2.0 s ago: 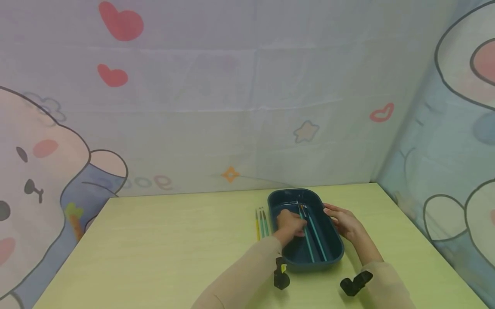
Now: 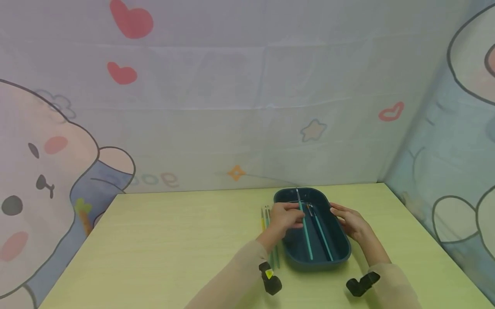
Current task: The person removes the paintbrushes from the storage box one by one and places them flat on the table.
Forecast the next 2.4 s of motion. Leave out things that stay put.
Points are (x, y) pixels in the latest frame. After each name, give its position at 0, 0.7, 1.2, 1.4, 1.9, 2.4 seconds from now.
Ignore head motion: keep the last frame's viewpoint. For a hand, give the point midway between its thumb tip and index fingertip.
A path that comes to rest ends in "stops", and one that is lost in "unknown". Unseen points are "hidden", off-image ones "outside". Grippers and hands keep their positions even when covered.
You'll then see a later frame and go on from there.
teal paintbrush: (304, 225) (295, 226) (287, 229) (285, 230) (280, 231) (274, 234)
left hand: (297, 206) (289, 207) (282, 209) (279, 210) (275, 213) (269, 216)

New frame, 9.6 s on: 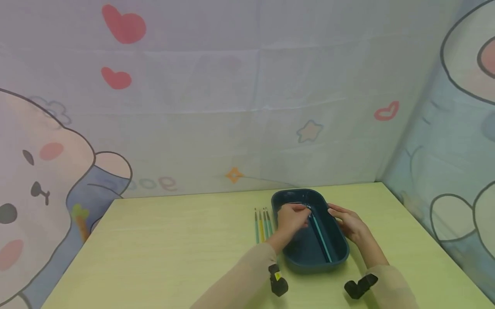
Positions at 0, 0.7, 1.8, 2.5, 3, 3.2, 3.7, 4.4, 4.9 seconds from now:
left hand: (303, 206) (306, 206) (307, 215) (308, 219) (310, 220) (310, 220) (310, 222) (305, 223) (306, 219)

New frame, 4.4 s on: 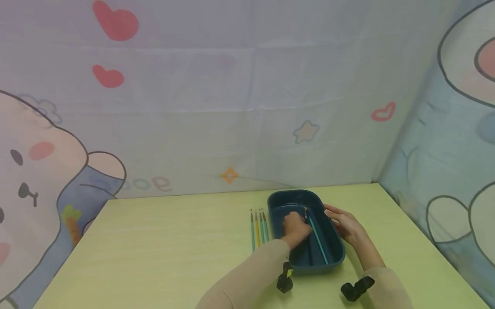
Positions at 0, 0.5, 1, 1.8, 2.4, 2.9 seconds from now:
dark navy paintbrush: (309, 237) (308, 236) (307, 230) (301, 223) (293, 224) (279, 228)
left hand: (302, 224) (303, 221) (300, 214) (294, 205) (286, 206) (274, 209)

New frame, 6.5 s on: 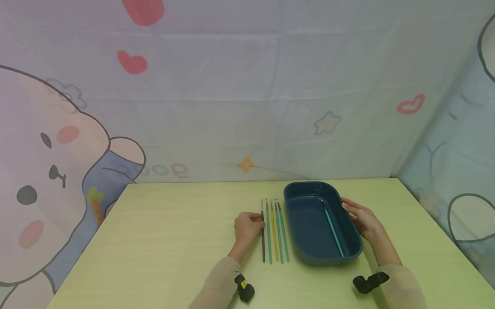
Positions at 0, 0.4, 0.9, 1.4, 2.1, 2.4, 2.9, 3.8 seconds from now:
left hand: (260, 215) (260, 216) (260, 217) (259, 216) (259, 218) (259, 217) (257, 215) (274, 199)

